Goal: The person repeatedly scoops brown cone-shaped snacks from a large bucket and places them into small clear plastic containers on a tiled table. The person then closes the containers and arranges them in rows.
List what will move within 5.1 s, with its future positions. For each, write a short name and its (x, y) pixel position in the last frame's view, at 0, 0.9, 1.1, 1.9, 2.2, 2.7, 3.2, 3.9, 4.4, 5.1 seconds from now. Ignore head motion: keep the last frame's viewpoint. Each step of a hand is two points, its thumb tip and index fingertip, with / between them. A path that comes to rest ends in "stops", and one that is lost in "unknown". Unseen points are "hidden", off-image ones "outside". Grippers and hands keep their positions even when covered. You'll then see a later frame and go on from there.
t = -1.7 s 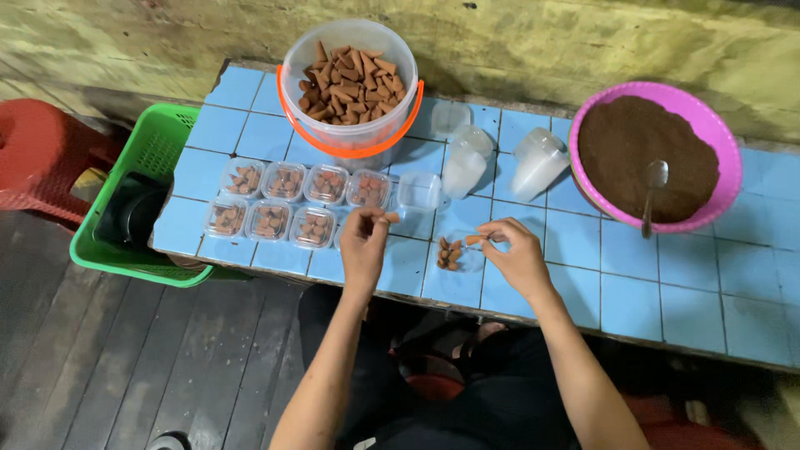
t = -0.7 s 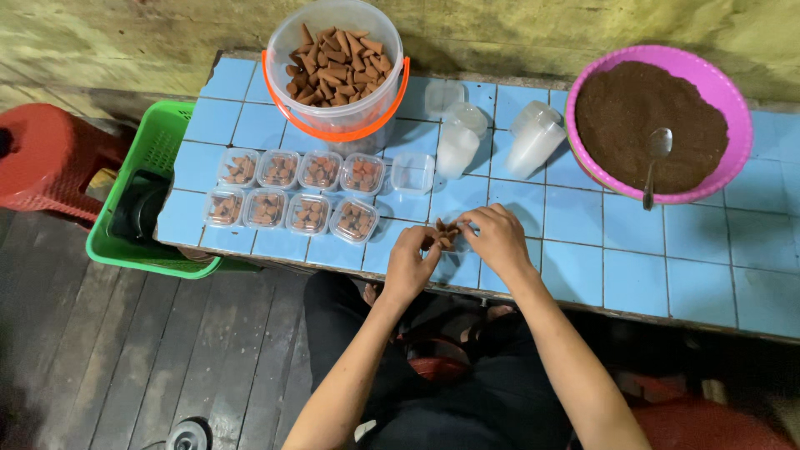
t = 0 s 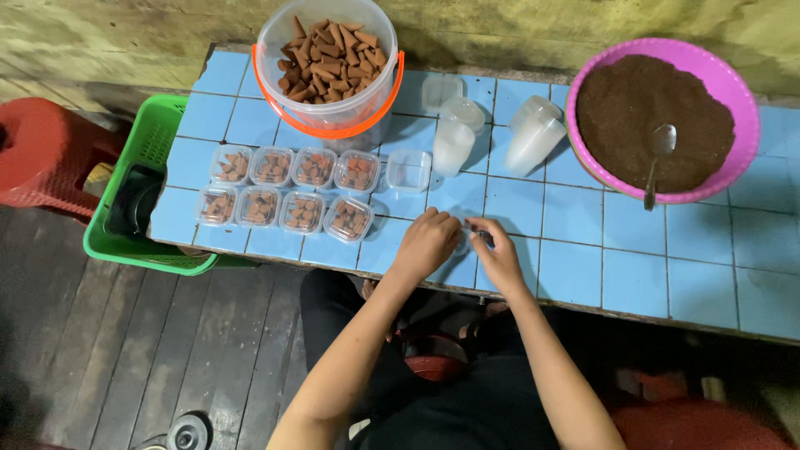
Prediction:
left hand: (453, 235)/(451, 236) (447, 232)/(448, 231) (444, 233)/(444, 233) (450, 236)/(450, 235) (451, 234)/(447, 234) (452, 234)/(449, 235) (453, 233)/(453, 232) (443, 222)/(443, 221) (402, 218)/(395, 230) (295, 79)/(298, 92)
right hand: (471, 234)/(467, 219) (467, 239)/(467, 221) (467, 239)/(465, 221) (468, 238)/(466, 223) (467, 238)/(466, 223) (467, 238)/(466, 221) (469, 237)/(466, 221) (471, 239)/(467, 222) (493, 230)/(483, 232) (425, 107)/(416, 100)

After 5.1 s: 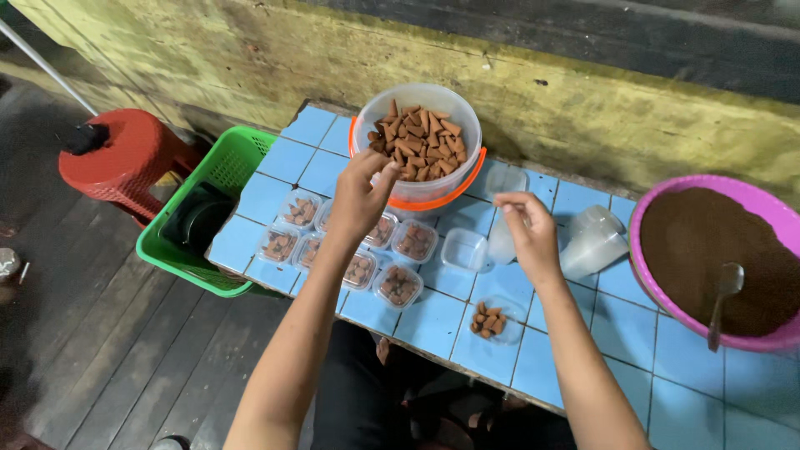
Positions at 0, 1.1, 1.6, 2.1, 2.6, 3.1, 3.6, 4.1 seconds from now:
brown cone: hidden hidden (409, 138) (408, 167) (481, 294) (497, 326) (501, 326) (482, 327)
brown cone: hidden hidden (422, 121) (492, 185) (521, 299) (508, 332) (508, 331) (504, 340)
left hand: (398, 164)/(396, 174) (410, 169)/(401, 167) (409, 143)/(403, 141) (408, 178)/(417, 162) (483, 302)/(484, 298) (499, 323)/(504, 324) (504, 330)/(510, 318) (482, 329)/(481, 321)
right hand: (505, 207)/(498, 199) (445, 154)/(449, 159) (427, 133)/(430, 124) (496, 185)/(498, 168) (523, 294)/(513, 288) (516, 325)/(509, 313) (517, 329)/(501, 324) (508, 337)/(501, 328)

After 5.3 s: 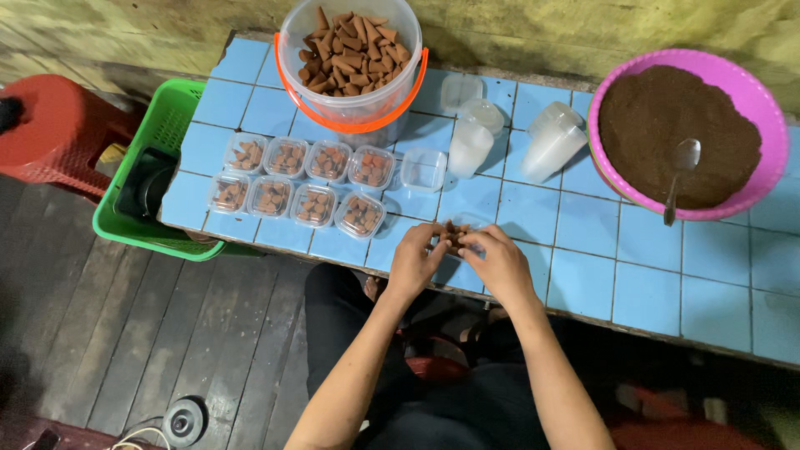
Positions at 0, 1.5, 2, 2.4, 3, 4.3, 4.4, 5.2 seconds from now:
left hand: (449, 241)/(446, 234) (450, 226)/(449, 227) (455, 224)/(451, 230) (455, 224)/(453, 230) (453, 230)/(461, 228) (441, 235)/(446, 230) (436, 239)/(443, 231) (427, 241)/(419, 248)
right hand: (461, 249)/(462, 245) (474, 223)/(471, 219) (474, 225)/(471, 220) (473, 226)/(471, 220) (473, 225)/(473, 221) (474, 228)/(471, 222) (471, 229)/(471, 223) (513, 224)/(503, 232)

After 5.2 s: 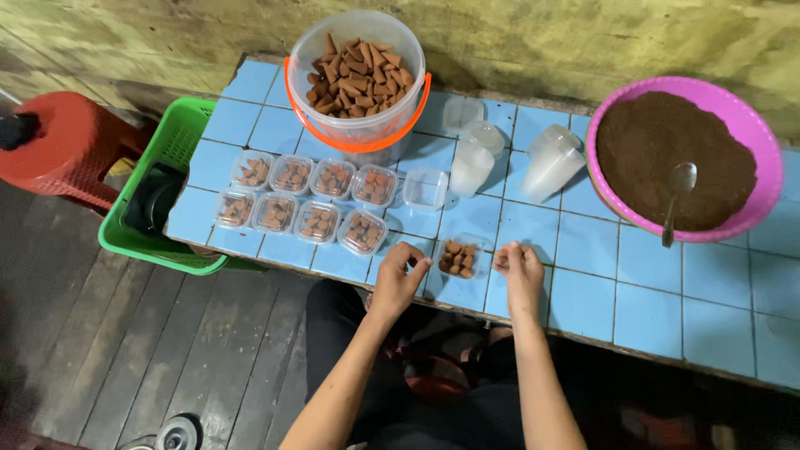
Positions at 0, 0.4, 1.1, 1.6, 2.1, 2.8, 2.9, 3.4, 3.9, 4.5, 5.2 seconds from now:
left hand: (430, 259)/(422, 266) (415, 231)/(415, 244) (332, 67)/(335, 63) (347, 83)/(351, 51) (351, 92)/(349, 63) (334, 89)/(330, 68) (334, 86)/(329, 66) (332, 85)/(330, 64) (332, 82)/(329, 68) (331, 79)/(329, 68) (343, 103)/(337, 88)
right hand: (514, 244)/(505, 251) (524, 237)/(506, 244) (474, 111)/(466, 108) (444, 104)/(435, 103) (394, 66)/(382, 60) (378, 95)/(378, 77) (378, 94)/(378, 79) (372, 86)/(376, 75) (361, 95)/(358, 85) (368, 94)/(363, 89) (452, 139)/(467, 117)

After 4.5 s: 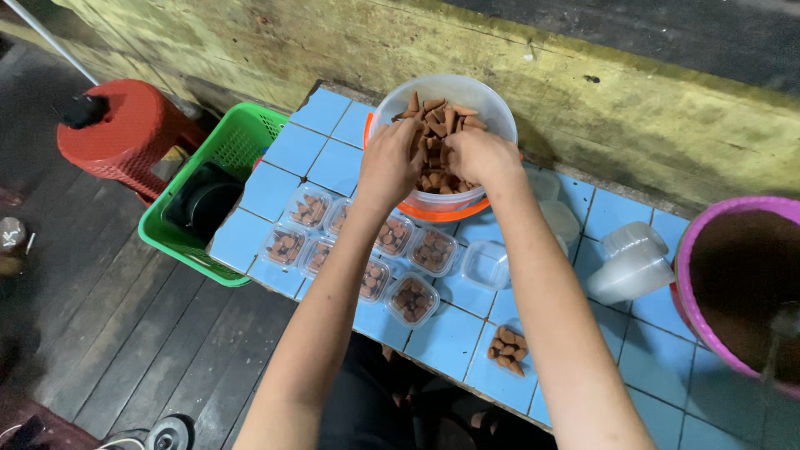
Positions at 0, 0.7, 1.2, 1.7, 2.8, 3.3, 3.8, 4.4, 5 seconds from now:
brown cone: hidden (434, 173) (490, 345) (501, 360) hidden hidden hidden hidden hidden
brown cone: hidden (559, 245) (538, 355) (524, 352) (524, 349) (527, 349) hidden hidden hidden
left hand: (420, 145)/(420, 134) (435, 183)/(433, 168) (483, 344)/(481, 331) (500, 366)/(499, 359) (509, 354)/(512, 353) (515, 358)/(515, 362) (500, 354)/(497, 358) (474, 328)/(468, 339) (427, 136)/(426, 135)
right hand: (452, 162)/(446, 154) (549, 246)/(571, 225) (548, 364)/(556, 351) (530, 359)/(534, 350) (532, 352)/(536, 345) (529, 352)/(534, 343) (547, 356)/(546, 344) (589, 347)/(571, 346) (548, 211)/(540, 205)

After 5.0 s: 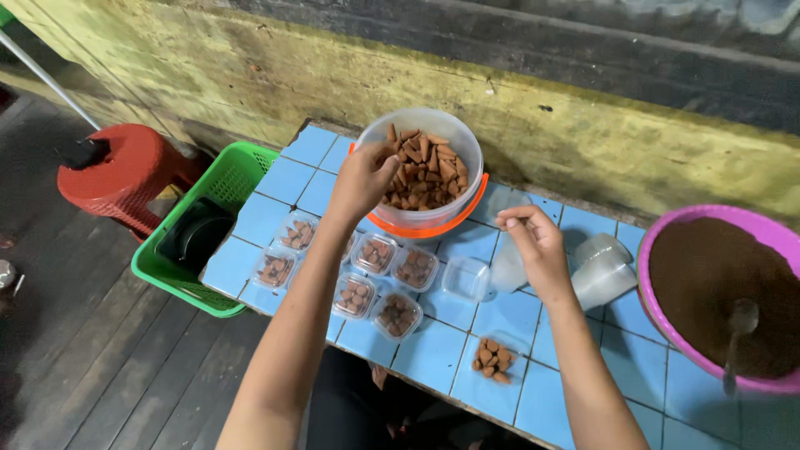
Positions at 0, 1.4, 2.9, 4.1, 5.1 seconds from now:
left hand: (399, 160)/(399, 159) (403, 166)/(396, 158) (467, 364)/(462, 362) (481, 380)/(479, 382) (470, 401)/(481, 377)
right hand: (508, 220)/(502, 215) (442, 169)/(448, 168) (527, 387)/(517, 369) (506, 370)/(516, 351) (514, 370)/(514, 351)

